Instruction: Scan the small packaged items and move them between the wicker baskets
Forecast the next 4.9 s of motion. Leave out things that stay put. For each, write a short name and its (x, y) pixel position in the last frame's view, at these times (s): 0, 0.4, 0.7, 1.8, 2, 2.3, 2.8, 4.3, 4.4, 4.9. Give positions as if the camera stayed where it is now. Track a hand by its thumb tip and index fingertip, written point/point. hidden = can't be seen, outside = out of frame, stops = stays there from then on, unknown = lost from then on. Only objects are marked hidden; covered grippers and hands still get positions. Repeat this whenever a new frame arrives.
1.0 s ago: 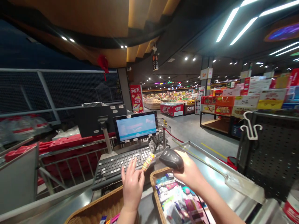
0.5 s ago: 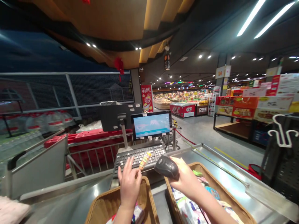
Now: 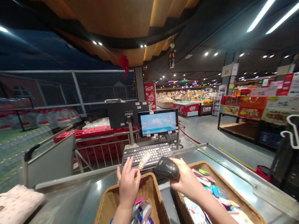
black handheld barcode scanner: (167, 168) (160, 174) (152, 182) (190, 185) (211, 178) (230, 171) (230, 164) (220, 163) (219, 162) (218, 161)
small yellow striped tube: (144, 161) (135, 169) (128, 187) hidden hidden hidden hidden hidden hidden hidden
flat white packet with red edge: hidden hidden hidden hidden hidden hidden hidden (199, 186) (199, 186) (195, 173)
left hand: (138, 171)/(139, 173) (128, 179)/(130, 182) (120, 197)/(121, 203) (155, 195)/(157, 185) (177, 185)/(180, 178) (196, 176)/(198, 174) (203, 174)/(206, 177) (201, 200)/(190, 179) (201, 201)/(191, 180) (195, 184)/(190, 165)
right hand: (174, 180)/(165, 170) (167, 187)/(158, 177) (159, 195)/(150, 184) (198, 201)/(186, 184) (220, 194)/(207, 175) (237, 185)/(223, 167) (238, 176)/(224, 161) (227, 175)/(215, 158) (226, 174)/(215, 158) (224, 172)/(214, 158)

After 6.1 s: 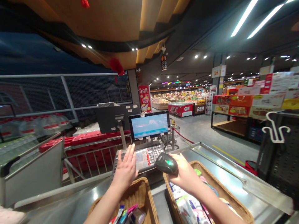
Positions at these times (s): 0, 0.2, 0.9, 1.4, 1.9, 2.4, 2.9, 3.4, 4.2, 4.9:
black handheld barcode scanner: (166, 164) (164, 167) (148, 197) (143, 211) (184, 195) (211, 186) (209, 176) (202, 164) (171, 163) (165, 169)
flat white packet with red edge: (142, 159) (137, 163) (116, 203) outside hidden hidden hidden hidden hidden hidden
flat white packet with red edge: hidden hidden hidden hidden hidden hidden (191, 185) (178, 165) (151, 162) (142, 169)
left hand: (137, 168)/(137, 153) (134, 171)/(134, 156) (120, 217)/(121, 191) outside (172, 220)/(171, 194) (186, 198)/(190, 199) (184, 197)/(185, 196) (167, 164)/(167, 168) (141, 161)/(142, 165) (132, 168)/(134, 171)
right hand: (172, 175)/(164, 165) (169, 179)/(162, 171) (156, 210)/(146, 201) outside/(141, 216) (192, 213)/(180, 194) (219, 202)/(205, 181) (216, 190)/(204, 177) (206, 176)/(198, 162) (175, 174)/(168, 163) (171, 182)/(163, 172)

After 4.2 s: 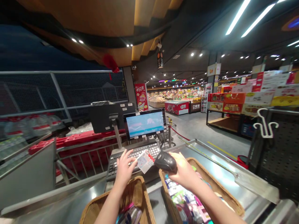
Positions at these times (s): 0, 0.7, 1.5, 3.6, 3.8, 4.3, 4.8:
black handheld barcode scanner: (166, 162) (160, 168) (137, 197) (207, 169) (208, 169) (208, 169) (204, 168)
flat white packet with red edge: (145, 161) (138, 168) (117, 219) (139, 211) stops
left hand: (136, 160)/(137, 164) (127, 167)/(129, 171) (101, 219)/(104, 223) unknown
right hand: (170, 172)/(163, 161) (166, 181)/(158, 170) (144, 209)/(138, 205) (213, 180)/(203, 168) (215, 182)/(203, 166) (214, 181)/(202, 166) (209, 179)/(201, 167)

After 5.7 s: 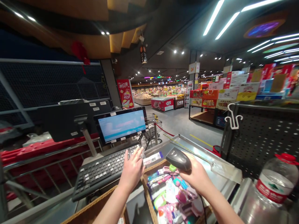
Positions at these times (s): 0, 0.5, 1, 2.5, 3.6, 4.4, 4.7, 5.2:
black handheld barcode scanner: (178, 159) (146, 165) (134, 175) outside (193, 179) (192, 170) stops
slim white and blue package: (152, 159) (126, 155) (110, 162) outside hidden hidden hidden hidden
small rounded white container: hidden hidden hidden hidden hidden (181, 187) (179, 185) (173, 177)
left hand: (142, 164)/(143, 165) (114, 164)/(115, 164) (97, 174)/(99, 173) outside unknown
right hand: (181, 171)/(176, 156) (152, 178)/(144, 165) (140, 188)/(131, 176) outside (199, 192)/(190, 181) (198, 182)/(189, 170) (199, 182)/(189, 170) (196, 181)/(188, 171)

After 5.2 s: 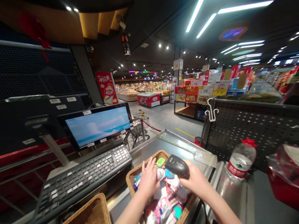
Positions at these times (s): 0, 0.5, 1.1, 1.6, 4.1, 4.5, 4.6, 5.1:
black handheld barcode scanner: (178, 167) (162, 159) (130, 180) (120, 195) (172, 172) (172, 165) stops
small rounded white container: (160, 174) (139, 159) (106, 170) (90, 182) hidden hidden hidden outside
left hand: (158, 180)/(159, 168) (137, 166)/(138, 155) (105, 176)/(107, 163) (89, 188)/(93, 172) unknown
right hand: (182, 177)/(174, 168) (165, 171)/(159, 157) (138, 195)/(127, 181) (131, 214)/(115, 198) (178, 184)/(168, 169) (178, 176)/(169, 165) stops

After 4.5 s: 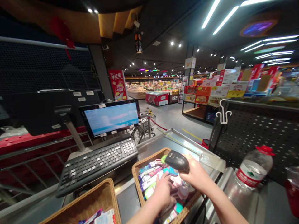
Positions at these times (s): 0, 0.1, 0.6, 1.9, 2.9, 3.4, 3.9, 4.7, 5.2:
black handheld barcode scanner: (177, 161) (177, 160) (178, 160) (145, 166) (117, 190) (93, 223) (108, 218) (180, 164) (178, 158)
slim pink package: hidden (164, 179) (160, 177) (124, 157) (93, 182) outside outside hidden hidden
left hand: (175, 202)/(174, 191) (173, 198)/(172, 189) (152, 180)/(155, 173) (111, 166)/(113, 162) (74, 202)/(77, 196) outside outside (175, 192)/(172, 182) (173, 190)/(172, 185)
right hand: (182, 172)/(174, 160) (182, 171)/(174, 160) (182, 171)/(175, 161) (150, 178)/(141, 166) (126, 205)/(117, 196) outside outside (185, 175)/(177, 163) (184, 169)/(176, 160)

